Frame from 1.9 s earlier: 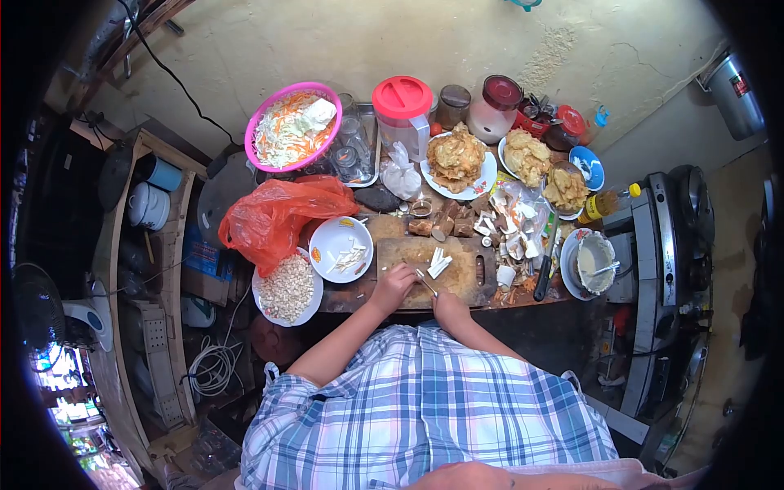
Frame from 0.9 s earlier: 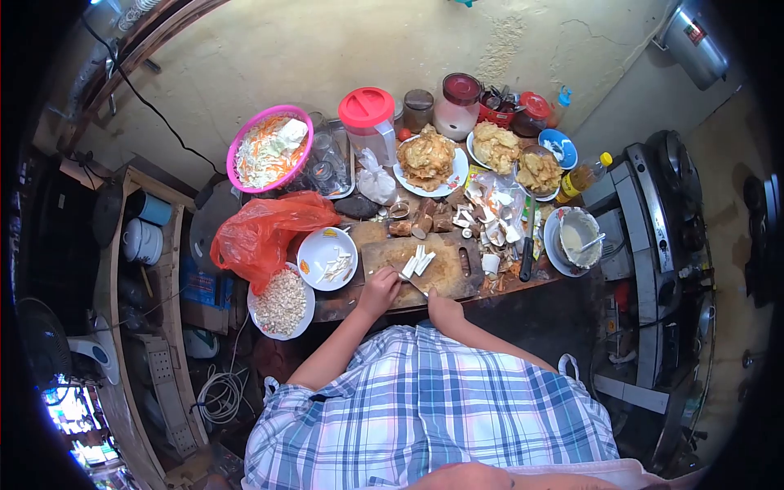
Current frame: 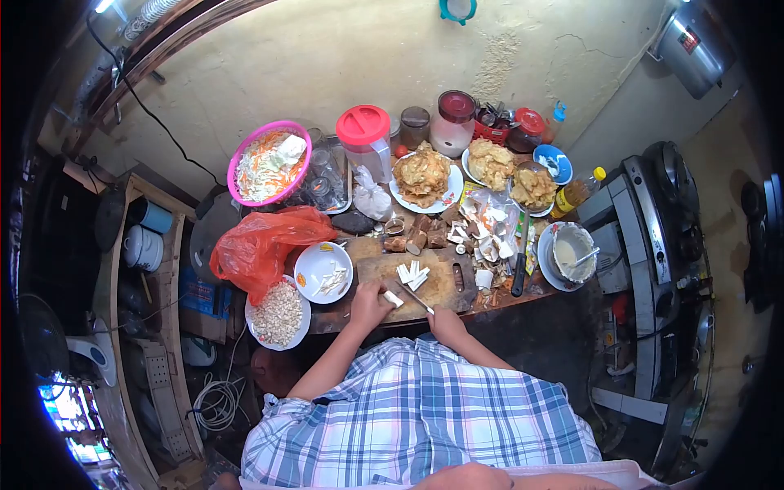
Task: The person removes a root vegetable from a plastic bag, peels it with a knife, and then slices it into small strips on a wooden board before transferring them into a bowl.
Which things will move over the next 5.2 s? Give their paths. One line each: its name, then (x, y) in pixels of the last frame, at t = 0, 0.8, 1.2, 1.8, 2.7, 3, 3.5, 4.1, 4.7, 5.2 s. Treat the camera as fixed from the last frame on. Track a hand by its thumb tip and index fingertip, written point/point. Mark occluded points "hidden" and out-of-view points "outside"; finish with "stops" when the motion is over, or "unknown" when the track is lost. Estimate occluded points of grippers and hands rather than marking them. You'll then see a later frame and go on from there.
left hand: (393, 305)/(385, 291) (389, 300)/(386, 295) (388, 297)/(385, 293) (410, 258)/(406, 253) (392, 278)/(389, 266) (393, 305)/(392, 293) (376, 278)/(376, 271) (403, 264)/(403, 257) stops

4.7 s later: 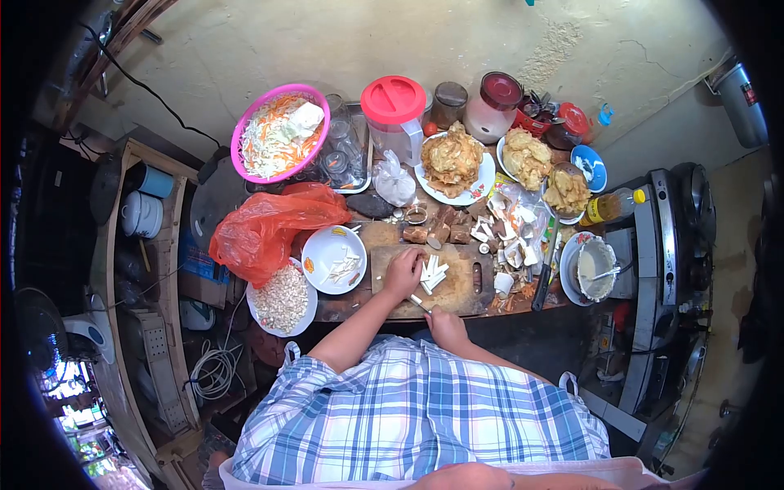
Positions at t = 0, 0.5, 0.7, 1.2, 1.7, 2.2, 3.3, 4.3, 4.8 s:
kitchen knife: (423, 307) (421, 305) (421, 306) (416, 310) (419, 309) (419, 307) (423, 312) (467, 305) (460, 299)
left hand: (420, 257)/(422, 253) (423, 262)/(421, 253) (422, 261)/(421, 252) (414, 261)/(413, 254) (417, 263)/(417, 257) (413, 262)/(413, 255) (415, 265)/(412, 258) (418, 299)/(428, 285) (419, 293)/(422, 287)
right hand: (425, 316)/(437, 318) (425, 315)/(434, 316) (428, 315)/(437, 314) (423, 320)/(434, 319) (424, 318)/(434, 317) (424, 315)/(433, 314) (433, 324)/(444, 321) (465, 310)/(470, 307) (459, 304)/(463, 302)

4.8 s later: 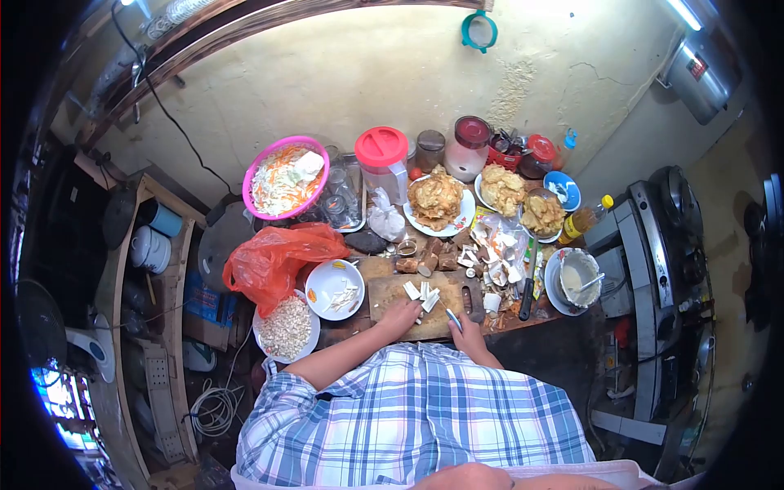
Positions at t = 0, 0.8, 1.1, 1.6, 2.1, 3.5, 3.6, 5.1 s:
kitchen knife: (452, 317) (440, 290) (462, 299) (453, 312) (442, 309) (423, 323) (422, 323) (418, 328)
white cassava slice: (412, 290) (412, 290) (412, 290) (418, 292) (400, 304) (411, 314) stops
left hand: (413, 316)/(416, 310) (386, 308)/(392, 297) (403, 309)/(406, 305) (420, 298)/(416, 276) (407, 310)/(397, 289) (424, 274)/(417, 274) (425, 275)/(417, 276) (428, 284)/(418, 286)
right hand: (451, 322)/(455, 320) (456, 311)/(462, 302) (467, 316)/(471, 311) (462, 321)/(466, 323) (448, 320)/(454, 322) (428, 333)/(436, 333) (428, 334)/(436, 334) (420, 337)/(429, 338)

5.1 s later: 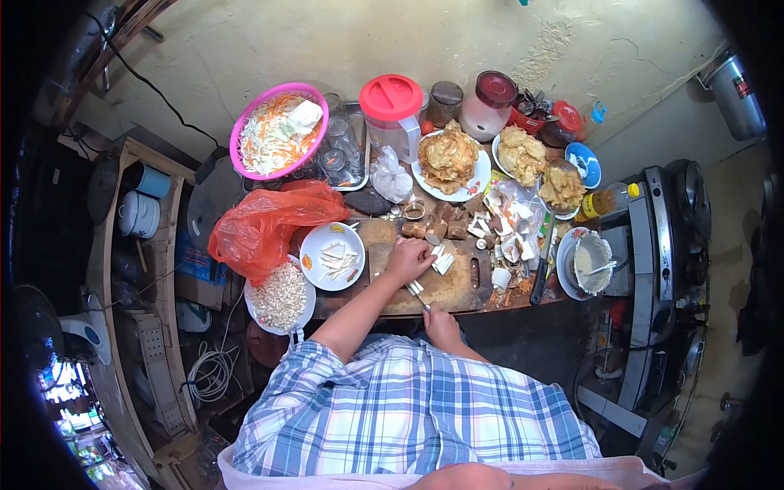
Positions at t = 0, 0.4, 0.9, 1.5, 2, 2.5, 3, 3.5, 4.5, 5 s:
kitchen knife: (421, 301) (421, 300) (423, 301) (447, 287) (442, 280) (462, 273) (476, 282) (436, 297) (436, 306) (436, 304)
white cassava slice: hidden hidden hidden (439, 260) (439, 260) (439, 260) (434, 260) (425, 296) stops
left hand: (435, 256)/(424, 257) (433, 254)/(421, 256) (426, 254)/(420, 253) (410, 297)/(413, 286) (385, 281)/(383, 274) (390, 259)/(385, 248) (429, 261)/(426, 259) (420, 302)/(417, 297) (445, 255)/(436, 257) (447, 260)/(437, 260)
right hand: (423, 312)/(432, 313) (424, 312)/(433, 313) (426, 313)/(435, 314) (452, 306)/(455, 311) (449, 301)/(453, 304) (465, 294)/(466, 300) (477, 302)/(475, 309) (446, 310)/(451, 316) (438, 317)/(447, 318) (438, 314)/(447, 316)

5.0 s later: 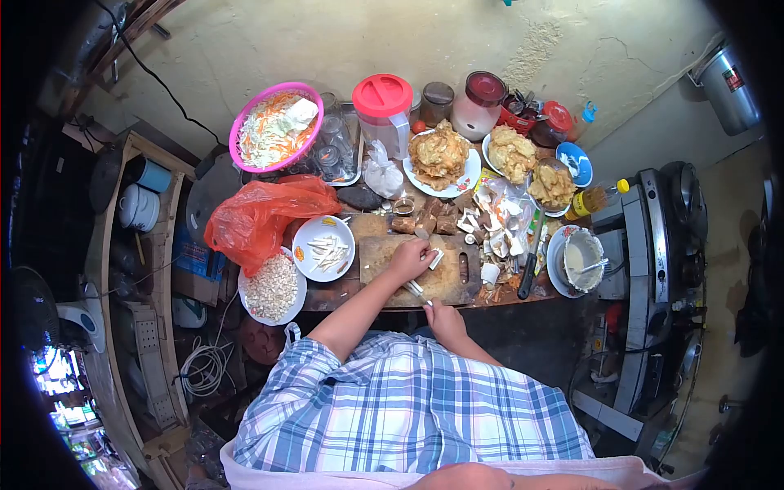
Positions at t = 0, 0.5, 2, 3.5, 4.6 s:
kitchen knife: (424, 296) (420, 299) (420, 264) (460, 277) (421, 287)
white cassava slice: (434, 257) (434, 257) (434, 257) (425, 259) (413, 284)
left hand: (435, 253)/(425, 253) (431, 255)/(422, 256) (400, 291)/(400, 288) (416, 256)/(418, 253) (403, 259)/(401, 255)
right hand: (426, 306)/(435, 309) (423, 308)/(432, 311) (429, 282)/(439, 282) (462, 291)/(466, 292) (429, 298)/(437, 303)

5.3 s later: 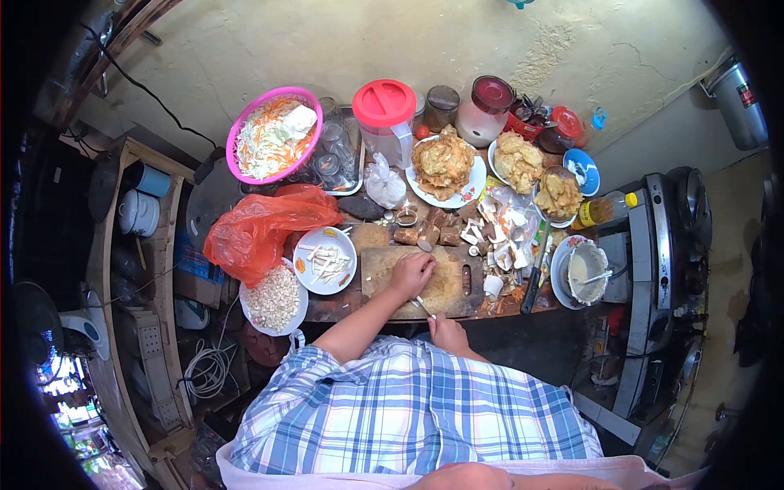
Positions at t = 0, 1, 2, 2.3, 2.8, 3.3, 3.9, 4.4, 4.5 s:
kitchen knife: (426, 310) (423, 309) (422, 307) (421, 309) (424, 305) (448, 287) (438, 280) (447, 294) (441, 299)
white cassava slice: (416, 301) (416, 301) (416, 301) (416, 301) (416, 301) (413, 298) (324, 263) hidden hidden
left hand: (434, 264)/(430, 263) (433, 272)/(430, 266) (430, 272)/(428, 268) (429, 270)/(426, 268) (423, 265)/(422, 263) (412, 303)/(420, 294) (342, 277)/(339, 259) (414, 289)/(418, 280) (411, 290)/(415, 281)
right hand: (429, 320)/(438, 323) (426, 319)/(436, 323) (425, 318)/(435, 321) (425, 319)/(435, 321) (429, 317)/(438, 321) (454, 306)/(455, 314) (445, 301)/(448, 310) (455, 311)/(455, 316) (449, 314)/(451, 319)

